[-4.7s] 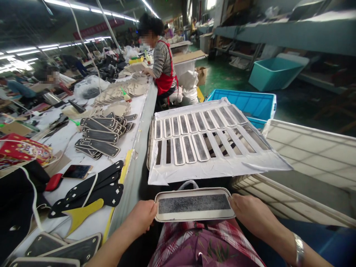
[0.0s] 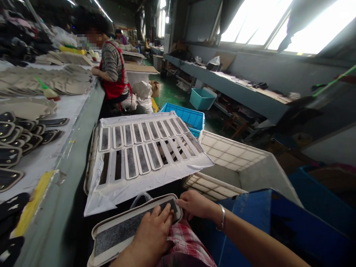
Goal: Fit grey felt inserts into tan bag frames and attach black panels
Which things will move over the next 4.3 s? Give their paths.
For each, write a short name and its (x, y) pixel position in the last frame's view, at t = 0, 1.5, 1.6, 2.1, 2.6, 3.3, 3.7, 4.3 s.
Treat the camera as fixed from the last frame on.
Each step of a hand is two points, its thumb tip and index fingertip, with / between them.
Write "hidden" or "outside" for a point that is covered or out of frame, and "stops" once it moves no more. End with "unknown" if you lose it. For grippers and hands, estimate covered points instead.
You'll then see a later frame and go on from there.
tan bag frame with grey felt insert and black panels: (136, 228) (135, 225) (135, 225) (139, 225) (138, 231) (139, 227) (140, 237) (147, 231)
left hand: (174, 244)/(174, 211) (175, 244)/(174, 211) (175, 244)/(174, 211) (172, 250)/(167, 206) (94, 250)/(100, 232) (99, 237)/(106, 218) (98, 259)/(107, 237) (165, 213)/(181, 208)
right hand: (178, 200)/(182, 210) (174, 202)/(178, 201) (173, 201)/(177, 201) (170, 205)/(176, 202) (175, 209)/(175, 207) (173, 206)/(168, 198) (178, 216)/(171, 205) (178, 211)/(172, 202)

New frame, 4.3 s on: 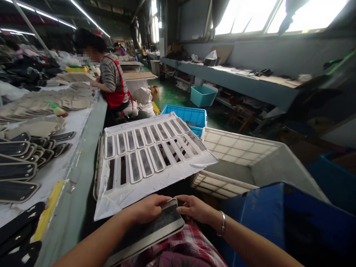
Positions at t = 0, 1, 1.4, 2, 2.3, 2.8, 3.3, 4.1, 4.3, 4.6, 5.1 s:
tan bag frame with grey felt insert and black panels: (146, 231) (142, 235) (142, 229) (142, 229) (142, 230) (138, 232) (135, 232) (133, 231) (134, 230) (137, 229) (137, 230)
left hand: (162, 213)/(178, 208) (162, 215)/(167, 188) (155, 215)/(161, 201) (145, 222)/(157, 208) (142, 224)/(155, 208) (133, 228)/(147, 213) (121, 230)/(137, 217) (101, 234)/(114, 227) (98, 233)/(106, 229) (101, 232)/(109, 225) (99, 235)/(105, 231)
right hand: (176, 210)/(171, 203) (171, 207)/(169, 205) (169, 206)/(167, 204) (163, 206)/(163, 206) (156, 209)/(154, 210) (148, 213)/(145, 214) (135, 217)/(133, 220) (114, 227)/(116, 230) (107, 228)/(111, 232) (103, 224)/(118, 232) (99, 234)/(110, 237)

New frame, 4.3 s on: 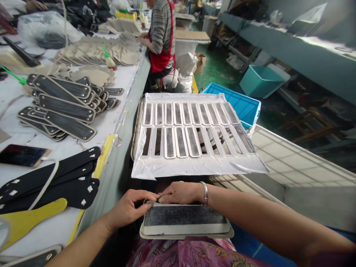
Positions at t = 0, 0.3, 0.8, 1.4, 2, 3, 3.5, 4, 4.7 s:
tan bag frame with grey felt insert and black panels: (185, 217) (187, 217) (188, 218) (192, 217) (193, 218) (191, 222) (191, 219) (190, 220) (184, 213)
left hand: (151, 204)/(157, 203) (153, 203)/(158, 199) (152, 206)/(156, 204) (156, 201)/(147, 205) (168, 222)/(166, 222) (214, 237)/(212, 239) (209, 226)/(209, 229) (190, 233)/(187, 236) (177, 221)/(176, 226)
right hand: (159, 203)/(158, 204) (156, 198)/(164, 207) (151, 204)/(156, 208) (167, 200)/(156, 200) (205, 202)/(193, 198) (238, 239)/(232, 239) (236, 234)/(231, 225) (222, 254)/(212, 232) (189, 231)/(180, 213)

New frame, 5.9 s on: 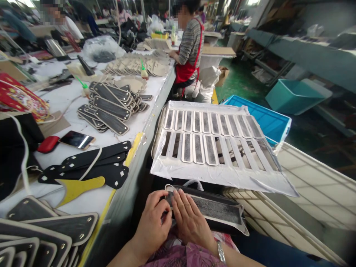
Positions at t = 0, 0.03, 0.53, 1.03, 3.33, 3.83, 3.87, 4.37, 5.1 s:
tan bag frame with grey felt insert and black panels: (205, 210) (206, 209) (211, 215) (216, 228) (211, 227) (212, 222) (212, 221) (206, 215) (211, 222)
yellow plastic scraper tool: (77, 188) (77, 188) (77, 188) (69, 185) (187, 190) (198, 202) (198, 201) (184, 188) (185, 187)
left hand: (166, 210)/(169, 214) (165, 211)/(169, 214) (110, 193)/(105, 176) (82, 200)/(98, 191) unknown
right hand: (174, 217)/(171, 198) (173, 217)/(170, 198) (177, 222)/(177, 200) (209, 210)/(201, 200) (209, 222)/(202, 201) (203, 195)/(213, 200) (201, 194)/(212, 198) (195, 201)/(198, 194) (194, 200)/(197, 190)

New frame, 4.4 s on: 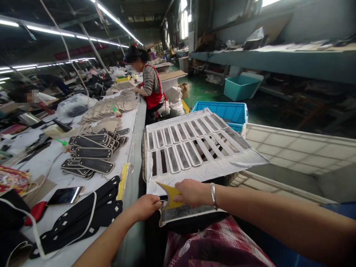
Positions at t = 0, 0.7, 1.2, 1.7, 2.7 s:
left hand: (161, 203)/(158, 211) (166, 211)/(169, 208) (156, 204)/(154, 197) (163, 202)/(163, 207) (156, 209)/(156, 203)
right hand: (175, 201)/(179, 195) (175, 201)/(178, 192) (166, 189)/(173, 188) (169, 194)/(180, 186) (175, 200)/(175, 193)

